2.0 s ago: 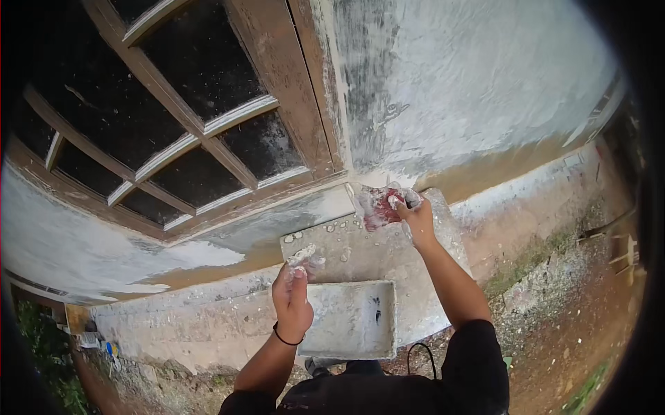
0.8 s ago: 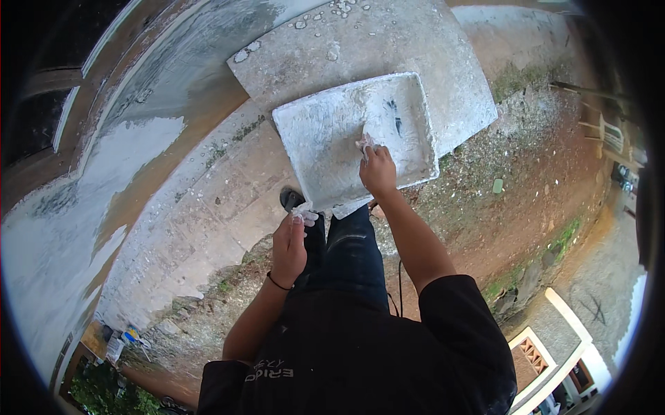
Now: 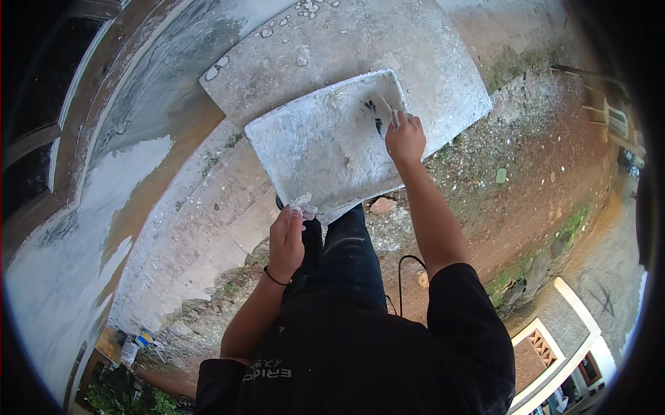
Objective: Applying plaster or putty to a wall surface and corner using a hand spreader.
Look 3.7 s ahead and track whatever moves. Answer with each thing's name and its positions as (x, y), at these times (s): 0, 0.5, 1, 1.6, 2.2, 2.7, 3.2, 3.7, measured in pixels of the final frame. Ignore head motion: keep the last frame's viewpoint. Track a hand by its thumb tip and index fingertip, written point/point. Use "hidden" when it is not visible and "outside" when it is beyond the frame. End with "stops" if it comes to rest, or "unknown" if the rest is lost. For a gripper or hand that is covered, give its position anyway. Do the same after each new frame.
red plaster-covered hand spreader: (394, 114) (381, 121) (365, 109) (385, 138) (374, 102) (369, 95) (363, 113) (367, 136)
left hand: (296, 211)/(307, 207) (304, 223)/(316, 218) (305, 227)/(320, 224) (328, 210)/(335, 201) (326, 218)/(335, 216) (310, 219)/(323, 215) (313, 144)/(319, 145) (323, 157)/(325, 156)
right hand: (392, 125)/(397, 115) (384, 133)/(392, 121) (367, 121)/(370, 108) (393, 134)/(393, 127) (378, 113)/(379, 102) (369, 109)/(373, 99) (365, 121)/(371, 109) (373, 144)/(377, 132)

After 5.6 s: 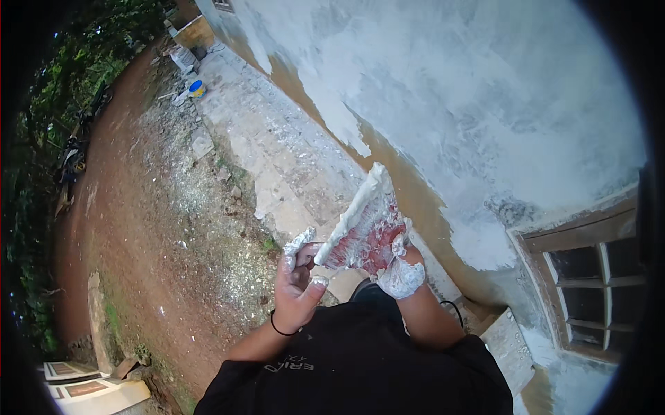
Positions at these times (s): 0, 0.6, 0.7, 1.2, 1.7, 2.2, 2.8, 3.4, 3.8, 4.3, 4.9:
red plaster-covered hand spreader: (368, 230) (218, 64) (199, 65) (171, 53) (174, 36) (176, 26) (185, 19) (186, 13) (188, 13) (192, 9) (198, 8)
left hand: (325, 279)/(305, 235) (213, 77)/(197, 79) (195, 76)/(182, 80) (165, 60)/(156, 66) (168, 41)/(161, 47) (171, 27)/(168, 30) (173, 30)/(175, 30) (172, 27)/(175, 27) (174, 27)/(176, 27) (184, 16)/(186, 15) (189, 16)/(191, 16)
right hand: (404, 246)/(385, 226) (232, 60)/(229, 59) (212, 59)/(211, 59) (181, 48)/(186, 47) (181, 38)/(178, 34) (181, 29)/(179, 26) (189, 18)/(188, 15) (188, 13)/(188, 9) (190, 11)/(190, 10) (194, 8)/(194, 6) (199, 8)/(198, 6)

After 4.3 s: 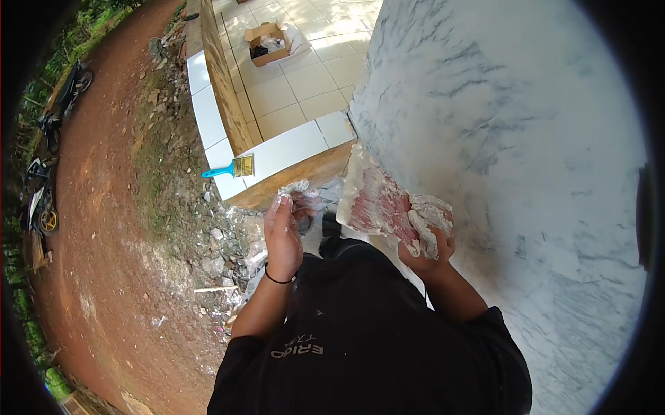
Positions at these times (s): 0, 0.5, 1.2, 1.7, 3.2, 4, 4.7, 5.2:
red plaster-covered hand spreader: (378, 203) (396, 159) (388, 122) (386, 110) (385, 109) (386, 104) (374, 106) (375, 108)
left hand: (282, 197)/(298, 190) (299, 149)/(313, 148) (301, 102)/(316, 100) (334, 80)/(350, 79) unknown
right hand: (408, 229)/(415, 221) (413, 185)/(417, 174) (375, 142)/(386, 130) (369, 128)/(383, 119) (375, 127)/(378, 116) (378, 118)/(386, 111) (364, 121)/(368, 112) (365, 129)/(373, 113)

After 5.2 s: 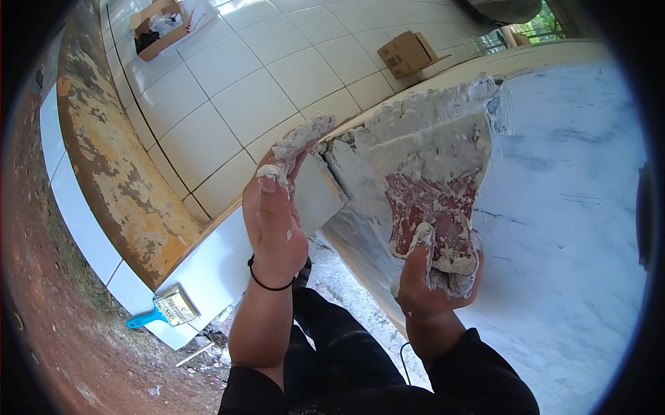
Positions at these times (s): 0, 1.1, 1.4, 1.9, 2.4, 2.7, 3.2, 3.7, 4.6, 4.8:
red plaster-covered hand spreader: (434, 192) (435, 176) (414, 176) (398, 169) (407, 168) (413, 206) (452, 204) (330, 78) (312, 131) (312, 127)
left hand: (253, 170)/(296, 127) (325, 130)/(349, 108) (322, 159)/(339, 118) (305, 179)/(323, 135) (300, 180)/(316, 144) (282, 180)/(302, 140) (294, 158)/(308, 124) (256, 171)/(291, 136) (214, 185)/(248, 142) (213, 187)/(247, 144)
right hand: (414, 246)/(440, 219) (415, 224)/(435, 211) (392, 223)/(407, 210) (377, 222)/(397, 212) (384, 217)/(408, 201) (396, 250)/(414, 231) (465, 264)/(494, 237) (401, 63)/(375, 25) (363, 116)/(382, 106) (348, 119)/(368, 109)

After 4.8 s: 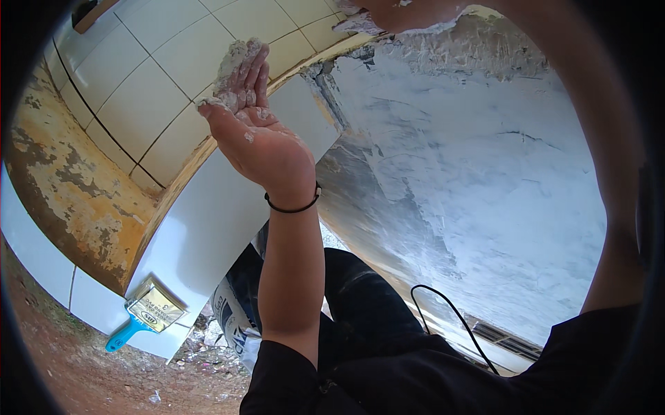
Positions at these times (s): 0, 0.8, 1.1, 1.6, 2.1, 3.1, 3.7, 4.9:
red plaster-covered hand spreader: (359, 22) (392, 60) (402, 75) (435, 56) (447, 68) (481, 107) (482, 110) (468, 59)
left hand: (194, 110)/(237, 54) (184, 114)/(227, 60) (158, 134)/(195, 74) (191, 124)/(232, 68) (263, 22)/outside (296, 18)/(357, 6) (278, 39)/(337, 12) (268, 72)/(314, 37)
right hand: (416, 18)/(440, 14) (394, 35)/(411, 35) (378, 153)/(381, 147) (432, 122)/(425, 102) (443, 157)/(433, 129) (483, 197)/(473, 173) (473, 199)/(467, 172) (468, 148)/(466, 128)

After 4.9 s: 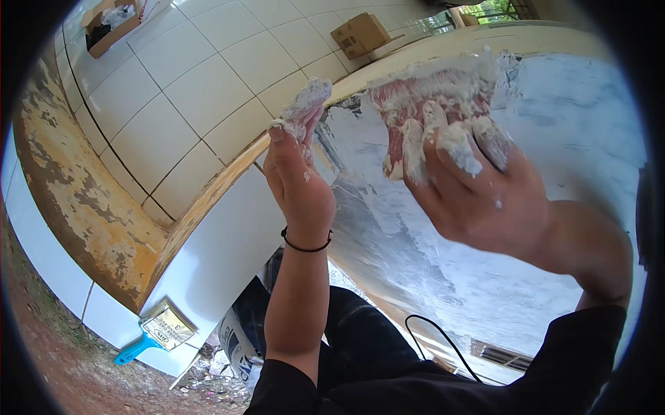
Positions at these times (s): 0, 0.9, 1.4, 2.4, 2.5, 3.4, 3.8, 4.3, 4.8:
red plaster-covered hand spreader: (434, 104) (462, 143) (445, 113) (420, 92) (446, 95) (463, 143) (472, 164) (366, 55) (352, 75)
left hand: (269, 132)/(306, 96) (294, 88)/(339, 62) (242, 112)/(293, 74) (250, 119)/(306, 77) (254, 126)/(310, 81) (264, 115)/(317, 75) (270, 127)/(320, 85) (170, 199)/(209, 117) (170, 215)/(209, 128)
right hand: (439, 184)/(436, 166) (449, 204)/(439, 187) (435, 189)/(430, 164) (428, 171)/(418, 153) (442, 169)/(433, 152) (467, 214)/(463, 199) (468, 215)/(464, 201) (395, 41)/(399, 39) (394, 76)/(397, 74)

